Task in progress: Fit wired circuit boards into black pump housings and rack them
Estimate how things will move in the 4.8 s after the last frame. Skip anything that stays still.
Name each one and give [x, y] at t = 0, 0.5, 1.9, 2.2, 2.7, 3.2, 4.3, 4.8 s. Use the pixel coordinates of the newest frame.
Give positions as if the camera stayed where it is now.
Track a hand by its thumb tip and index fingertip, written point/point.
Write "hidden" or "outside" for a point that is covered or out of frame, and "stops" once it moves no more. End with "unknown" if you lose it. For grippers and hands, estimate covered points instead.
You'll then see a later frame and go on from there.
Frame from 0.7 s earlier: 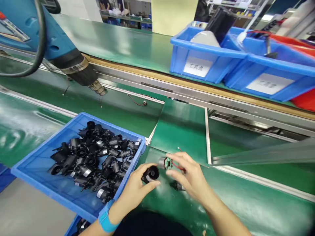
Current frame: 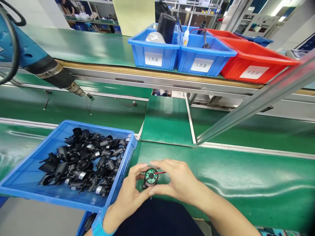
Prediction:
black pump housing: [150, 180] [155, 180] [172, 160] [172, 160] [172, 160] [172, 160] [179, 165] [179, 166]
black pump housing: hidden hidden [106, 141] [107, 149] [132, 158] [129, 156] stops
left hand: [152, 187]/[146, 166] [158, 187]/[160, 189] [106, 145]/[103, 140] [109, 151]/[107, 147] [135, 164]/[132, 152] [134, 160]/[128, 149] stops
right hand: [150, 195]/[151, 169] [159, 188]/[158, 178] [174, 173]/[173, 155] [167, 152]/[168, 142] [165, 160]/[167, 145] [171, 173]/[173, 167] [175, 178]/[180, 174] [173, 152]/[175, 151]

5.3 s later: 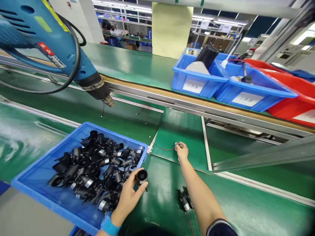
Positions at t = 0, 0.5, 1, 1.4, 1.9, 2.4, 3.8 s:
black pump housing: [141, 177] [164, 210] outside outside outside outside [183, 193]
round green circuit board with red wire: [177, 145] [186, 221] outside outside hidden hidden hidden
left hand: [144, 183]/[141, 170] [169, 220]/[170, 196] outside/[176, 216] outside outside outside/[191, 210] [184, 201]/[178, 198]
right hand: [175, 142]/[179, 141] outside/[183, 205] outside outside outside outside [182, 205]/[184, 188]

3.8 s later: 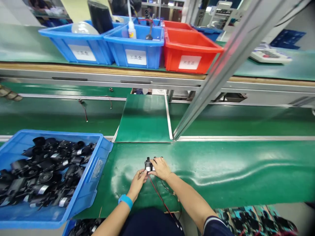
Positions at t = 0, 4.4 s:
left hand: [147, 171]/[146, 171] outside
right hand: [148, 174]/[151, 161] outside

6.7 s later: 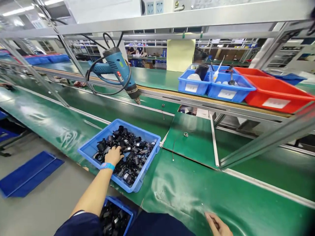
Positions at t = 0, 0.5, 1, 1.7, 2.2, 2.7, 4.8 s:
black pump housing: hidden [130, 144] [161, 158] [200, 187] [213, 217] [217, 213] [217, 191]
round green circuit board with red wire: [186, 134] [186, 134] [190, 135] [216, 188] [220, 215] [214, 207] hidden
left hand: [123, 155]/[121, 149] [133, 145]/[129, 143] [161, 150]/[162, 151] [204, 197]/[201, 180] [221, 230]/[209, 190] [220, 224]/[208, 189] [135, 153]/[130, 151]
right hand: [206, 212]/[203, 211] [189, 140]/[192, 139] [189, 135]/[191, 134] [221, 201]/[217, 180] [230, 231]/[221, 204] [218, 223]/[218, 205] [217, 194]/[223, 193]

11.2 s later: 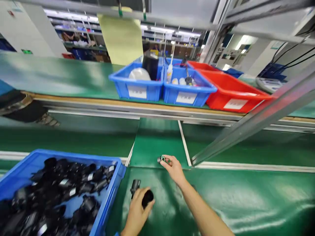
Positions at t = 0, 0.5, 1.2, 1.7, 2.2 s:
black pump housing: [147, 198] outside outside outside outside
round green circuit board with red wire: [162, 159] outside hidden hidden hidden
left hand: [152, 199]/[151, 188] outside outside outside outside
right hand: [161, 162]/[162, 157] outside outside outside outside

